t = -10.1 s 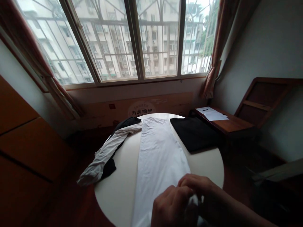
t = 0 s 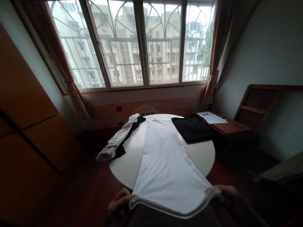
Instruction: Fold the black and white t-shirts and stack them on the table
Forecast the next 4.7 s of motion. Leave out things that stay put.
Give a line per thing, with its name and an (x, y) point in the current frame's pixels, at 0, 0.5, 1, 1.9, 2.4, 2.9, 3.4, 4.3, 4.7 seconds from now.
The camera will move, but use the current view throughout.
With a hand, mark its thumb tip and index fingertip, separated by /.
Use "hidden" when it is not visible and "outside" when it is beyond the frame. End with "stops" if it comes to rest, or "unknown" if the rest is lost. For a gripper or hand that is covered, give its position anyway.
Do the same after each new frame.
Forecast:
white t-shirt: (168, 167) (169, 164) (169, 161) (164, 157) (165, 153) (165, 150) (162, 147) (165, 156) (167, 157)

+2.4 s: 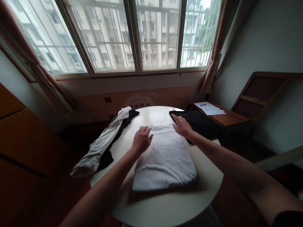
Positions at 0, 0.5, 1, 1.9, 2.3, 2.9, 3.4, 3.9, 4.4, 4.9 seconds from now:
left hand: (153, 136)/(152, 129) (165, 161)/(162, 148) (170, 194)/(181, 186) (152, 137)/(148, 131) (153, 136)/(148, 129) (158, 149)/(153, 138) (153, 177)/(148, 161) (154, 151)/(150, 142) (142, 157)/(140, 144) (134, 192)/(146, 183)
right hand: (173, 126)/(173, 115) (184, 183)/(177, 165) (163, 151)/(158, 141) (159, 131)/(160, 125) (164, 130)/(168, 124) (165, 139)/(165, 129) (178, 177)/(174, 159) (165, 154)/(165, 142) (178, 159)/(177, 143) (164, 203)/(158, 170)

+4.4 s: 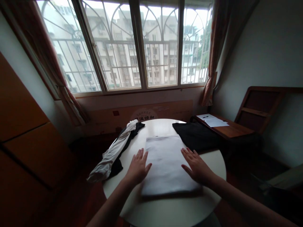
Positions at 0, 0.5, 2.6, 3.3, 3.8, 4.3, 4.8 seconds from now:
white t-shirt: (167, 165) (168, 161) (202, 130) (198, 127) (198, 133) (195, 135) (196, 135)
left hand: (149, 163)/(148, 152) (143, 194)/(154, 187) (175, 97)/(172, 99) (189, 133)/(194, 134) (193, 146)/(194, 148) (191, 149)/(194, 148) (193, 151)/(192, 151)
right hand: (182, 165)/(181, 151) (170, 206)/(164, 175) (222, 90)/(218, 89) (220, 128)/(217, 128) (226, 141)/(220, 140) (182, 123)/(181, 120) (175, 125)/(175, 121)

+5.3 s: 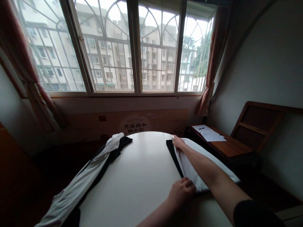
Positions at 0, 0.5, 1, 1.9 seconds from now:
left hand: (194, 193)/(193, 193) (194, 192)/(194, 192) (205, 212)/(201, 187) (203, 211)/(203, 188)
right hand: (174, 141)/(174, 136) (170, 143)/(169, 135) (181, 148)/(180, 143) (204, 163)/(201, 156)

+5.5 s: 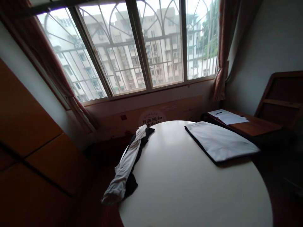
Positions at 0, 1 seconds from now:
crumpled off-white t-shirt: (125, 164) (131, 155)

